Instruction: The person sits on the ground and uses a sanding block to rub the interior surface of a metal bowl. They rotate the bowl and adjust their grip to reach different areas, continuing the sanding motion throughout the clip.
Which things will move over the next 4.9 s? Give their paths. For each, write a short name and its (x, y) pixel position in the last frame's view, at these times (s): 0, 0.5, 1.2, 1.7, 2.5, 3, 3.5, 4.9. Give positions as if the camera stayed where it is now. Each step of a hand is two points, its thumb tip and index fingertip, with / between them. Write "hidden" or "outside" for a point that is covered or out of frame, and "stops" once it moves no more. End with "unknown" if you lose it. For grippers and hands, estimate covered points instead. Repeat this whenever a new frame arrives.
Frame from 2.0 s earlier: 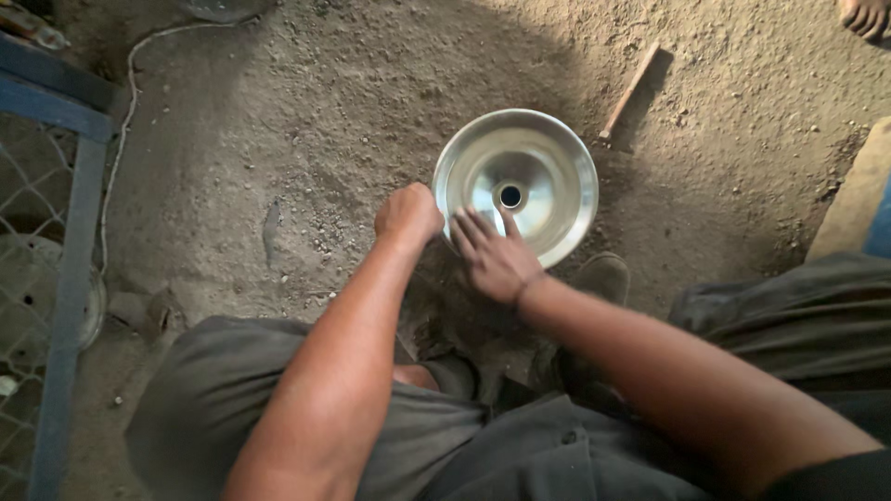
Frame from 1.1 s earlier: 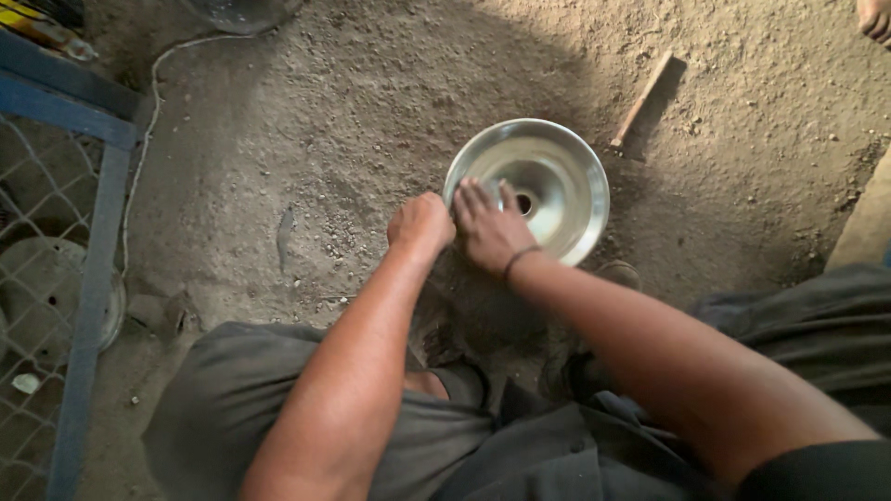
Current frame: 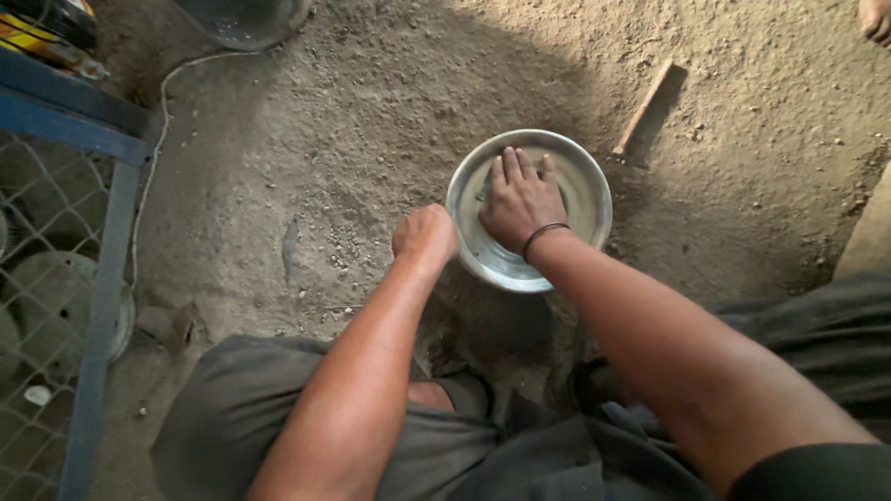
dark sanding pad: (507, 181) (485, 178) (514, 163) (506, 175) (496, 184) (557, 156) (518, 162) (496, 173)
right hand: (483, 201)/(498, 154) (472, 194)/(486, 177) (515, 176)/(513, 152) (509, 190)/(505, 156) (493, 201)/(489, 189) (543, 166)/(547, 153) (513, 183)/(507, 158) (489, 185)/(493, 184)

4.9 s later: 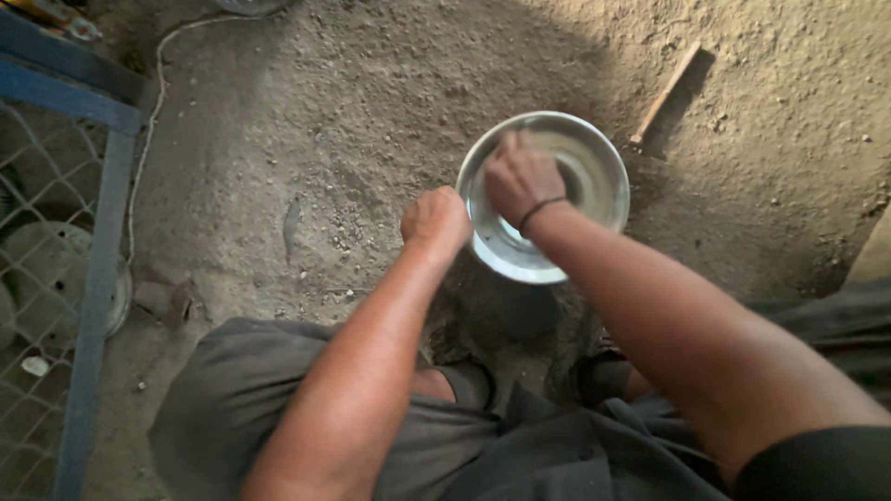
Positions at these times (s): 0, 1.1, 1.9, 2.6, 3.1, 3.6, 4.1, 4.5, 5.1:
dark sanding pad: (507, 157) (573, 139) (593, 164) (597, 162) (592, 151) (587, 153) (552, 143) (570, 140) (521, 251)
right hand: (499, 169)/(503, 169) (553, 154)/(554, 155) (569, 177)/(573, 169) (573, 177)/(576, 174) (565, 172)/(570, 172) (555, 170)/(556, 170) (530, 163)/(533, 165) (547, 156)/(547, 161) (516, 276)/(506, 261)

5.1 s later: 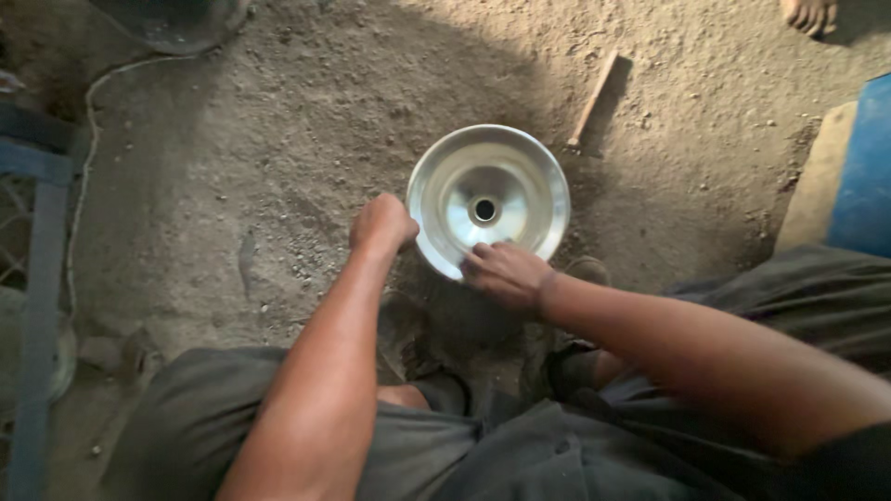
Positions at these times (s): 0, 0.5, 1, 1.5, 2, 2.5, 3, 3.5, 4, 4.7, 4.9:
dark sanding pad: (482, 259) (477, 253) (471, 249) (467, 246) (477, 252) (490, 259) (480, 260) (458, 253) (442, 240) (434, 219) (455, 248)
right hand: (480, 284)/(469, 271) (479, 276)/(469, 268) (468, 275)/(451, 258) (465, 269)/(450, 250) (474, 278)/(451, 251) (503, 288)/(467, 257) (485, 317)/(466, 258) (456, 306)/(447, 247) (450, 290)/(434, 229) (436, 274)/(434, 204) (456, 297)/(451, 233)

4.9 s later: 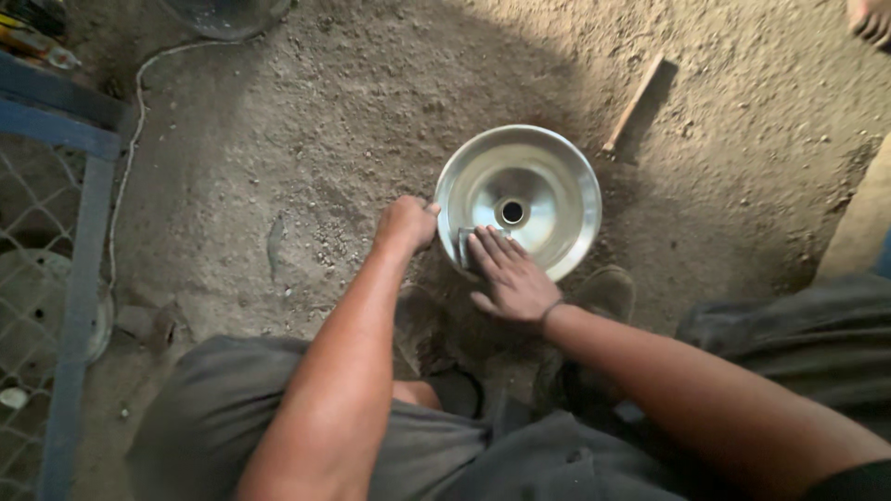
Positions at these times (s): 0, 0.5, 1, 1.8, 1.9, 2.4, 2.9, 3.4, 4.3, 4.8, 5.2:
dark sanding pad: (477, 246) (473, 242) (467, 240) (460, 200) (463, 231) (460, 213) (464, 224) (548, 219) (540, 183) (520, 237) (544, 172)
right hand: (476, 295)/(476, 231) (479, 290)/(474, 223) (466, 289)/(459, 218) (454, 247)/(464, 187) (466, 279)/(466, 213) (449, 256)/(460, 203) (445, 249)/(461, 208) (545, 266)/(525, 228) (548, 229)/(525, 203) (514, 272)/(505, 239) (544, 218)/(526, 196)

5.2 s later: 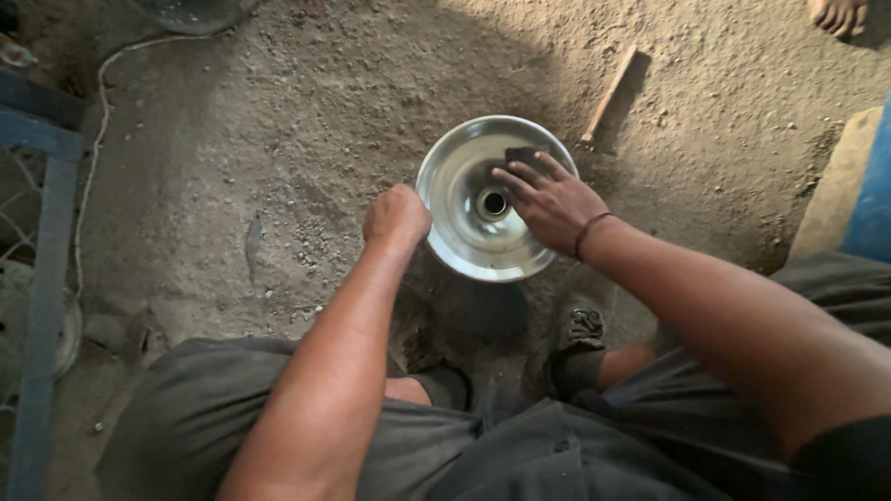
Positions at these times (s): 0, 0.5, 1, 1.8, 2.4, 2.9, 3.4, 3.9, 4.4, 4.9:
dark sanding pad: (525, 164) (521, 220) (529, 164) (523, 157) (504, 158) (489, 157) (488, 159) (451, 197) (455, 224) (450, 220)
right hand: (526, 210)/(508, 189) (497, 261)/(498, 234) (508, 227)/(507, 182) (487, 230)/(493, 173) (472, 227)/(484, 167) (472, 243)/(469, 191) (458, 224)/(490, 169) (446, 257)/(464, 192) (456, 269)/(464, 204) (456, 266)/(459, 195)

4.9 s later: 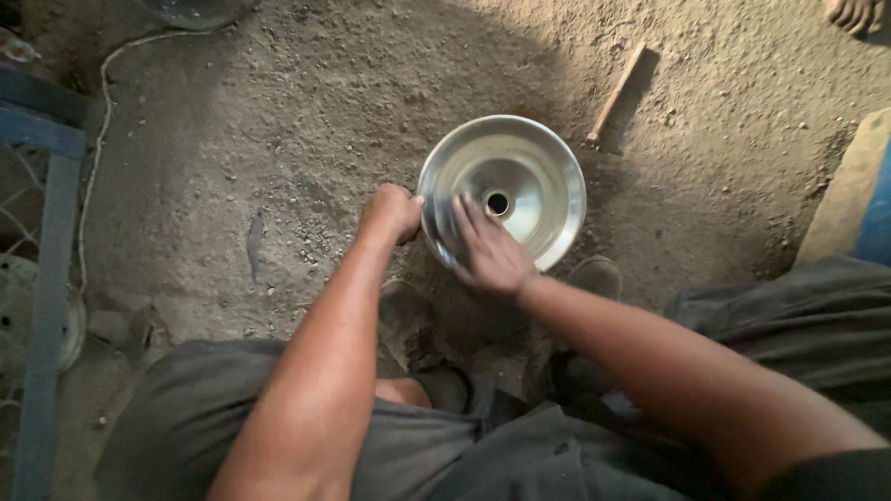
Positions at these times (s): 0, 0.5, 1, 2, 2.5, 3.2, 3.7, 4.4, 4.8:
dark sanding pad: (452, 218) (449, 217) (486, 241) (480, 215) (538, 189) (511, 145) (552, 183) (513, 159) (506, 164)
right hand: (459, 265)/(462, 194) (451, 268)/(455, 193) (500, 286)/(477, 223) (471, 272)/(463, 219) (508, 249)/(509, 209) (510, 228)/(495, 182) (499, 242)/(516, 195) (507, 180)/(545, 95) (501, 180)/(531, 99)

